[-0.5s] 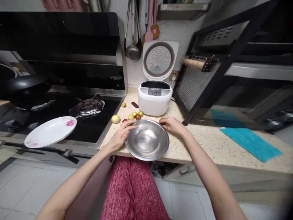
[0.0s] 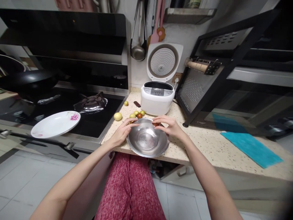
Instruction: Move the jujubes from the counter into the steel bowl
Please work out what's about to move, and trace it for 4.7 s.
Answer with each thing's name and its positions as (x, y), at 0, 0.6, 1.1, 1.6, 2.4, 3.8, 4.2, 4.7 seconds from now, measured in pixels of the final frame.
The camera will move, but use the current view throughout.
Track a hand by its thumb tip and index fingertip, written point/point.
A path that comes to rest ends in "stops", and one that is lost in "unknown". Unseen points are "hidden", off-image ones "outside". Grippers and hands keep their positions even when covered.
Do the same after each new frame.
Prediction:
red jujube with a yellow end: (156, 125) (154, 135) stops
green jujube: (126, 103) (126, 103) (126, 103) (127, 103) (137, 106) (144, 133) stops
left hand: (131, 128)/(140, 126) (132, 128)/(141, 128) (127, 119)/(133, 116) (126, 102)/(128, 99) (139, 110)/(140, 106) (135, 112)/(137, 112) (135, 117)/(135, 117) (129, 122)/(130, 119)
right hand: (155, 128)/(152, 124) (154, 139)/(149, 139) (153, 128)/(153, 130) (154, 127)/(154, 130) stops

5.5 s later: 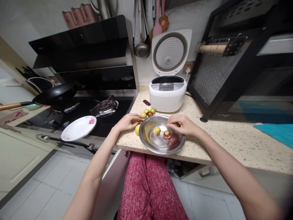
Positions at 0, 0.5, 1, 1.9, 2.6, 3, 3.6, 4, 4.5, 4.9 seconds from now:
mottled red jujube: (140, 121) (138, 115) (150, 132) (152, 140) stops
green jujube: (153, 111) (153, 111) (153, 111) (153, 111) (153, 111) (155, 110) (159, 109) (160, 129) (161, 134) (162, 133)
left hand: (140, 123)/(144, 122) (140, 119)/(142, 115) (151, 136)/(155, 134) (145, 114)/(147, 114) (138, 114)/(142, 114) stops
right hand: (168, 125)/(168, 130) (167, 124)/(168, 130) (167, 125)/(167, 129) (167, 125)/(166, 128) (162, 117)/(157, 115) (154, 113)/(149, 111) (160, 112)/(155, 109) (163, 131)/(156, 128) (163, 135)/(156, 136) (162, 127)/(158, 126)

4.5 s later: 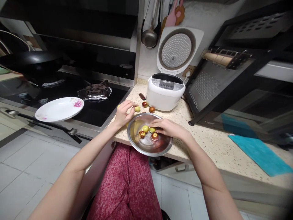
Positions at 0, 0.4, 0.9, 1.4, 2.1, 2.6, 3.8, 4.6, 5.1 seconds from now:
orange-red jujube: (152, 109) (152, 109) (152, 109) (143, 109) (149, 134) stops
half-red, half-green jujube: (145, 105) (145, 105) (145, 105) (145, 105) (145, 105) (145, 105) hidden (157, 107) (152, 139)
right hand: (154, 131)/(147, 131) (155, 123)/(151, 122) (149, 110)/(144, 107) (144, 112)/(141, 109) (151, 137)/(146, 133) (150, 139)/(144, 136) (144, 109)/(140, 107) (159, 111)/(154, 104) (155, 144)/(146, 139)

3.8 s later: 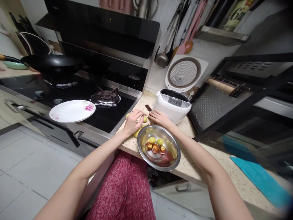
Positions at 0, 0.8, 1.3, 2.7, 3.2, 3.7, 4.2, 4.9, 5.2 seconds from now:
half-red, half-green jujube: hidden (166, 121) (161, 152) (163, 154) stops
pale green jujube: (145, 119) (145, 119) (145, 119) (145, 119) (146, 119) (151, 117) (160, 137) (158, 135) (158, 135)
left hand: (143, 116)/(147, 117) (143, 117)/(147, 118) (144, 117)/(147, 118) (143, 121)/(146, 116) (144, 122)/(147, 120) (150, 120)/(151, 116) (158, 140)/(164, 137) (152, 121)/(156, 121) (140, 115)/(145, 117)
right hand: (151, 120)/(147, 117) (167, 124)/(164, 118) (164, 158)/(156, 151) (161, 138)/(158, 138) (161, 139)/(158, 139) (162, 137)/(159, 138) (167, 132)/(165, 137) (166, 132)/(164, 138) (165, 133)/(164, 140)

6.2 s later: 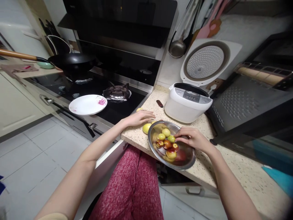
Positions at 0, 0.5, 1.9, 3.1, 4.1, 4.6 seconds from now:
steel bowl: (171, 145) (177, 139) (176, 140) (190, 144) (187, 144) (188, 144)
brownish-green jujube: hidden (155, 124) (172, 147) (171, 161) stops
yellow-green jujube with brown spots: hidden hidden hidden (164, 123) (179, 130) (179, 145)
left hand: (151, 120)/(157, 119) (152, 124)/(161, 122) (169, 143)/(176, 147) (164, 122)/(168, 118) (177, 134)/(183, 129) (177, 142)/(181, 142)
right hand: (175, 140)/(173, 139) (180, 133)/(180, 135) (175, 132)/(175, 133) (182, 130)/(180, 130) (193, 127)/(187, 125) (191, 128)/(182, 123)

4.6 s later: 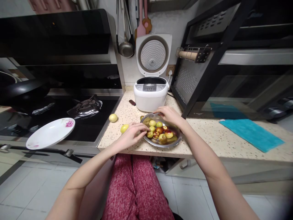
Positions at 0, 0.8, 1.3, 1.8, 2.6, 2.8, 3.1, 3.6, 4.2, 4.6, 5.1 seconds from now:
steel bowl: (161, 130) (147, 143) stops
yellow-green jujube with brown spots: (150, 134) (134, 142) stops
olive-green jujube: (142, 117) (142, 117) (142, 118) (152, 123) (156, 134) (157, 135) (157, 135) (157, 135) hidden hidden hidden
large yellow oval fruit: (125, 128) (125, 128) (125, 128) (125, 128) (125, 128) (125, 129) (126, 128) (123, 123) (143, 132) (147, 131) (147, 132)
left hand: (148, 132)/(152, 131) (129, 136)/(137, 138) (125, 146)/(141, 139) (128, 150)/(141, 141) (126, 125)/(130, 123) (126, 129)/(130, 125) (128, 132)/(130, 124) (126, 128)/(123, 118) (143, 142)/(137, 127) (131, 129)/(131, 125) (119, 122)/(119, 113)
right hand: (160, 114)/(153, 114) (149, 116)/(145, 114) (145, 121)/(139, 118) (155, 127)/(148, 123) (158, 135)/(153, 135) (157, 136)/(154, 137) (154, 136)/(152, 137) (147, 128)/(144, 129) (144, 140)/(135, 126) (148, 136)/(141, 128) (150, 138)/(142, 129)

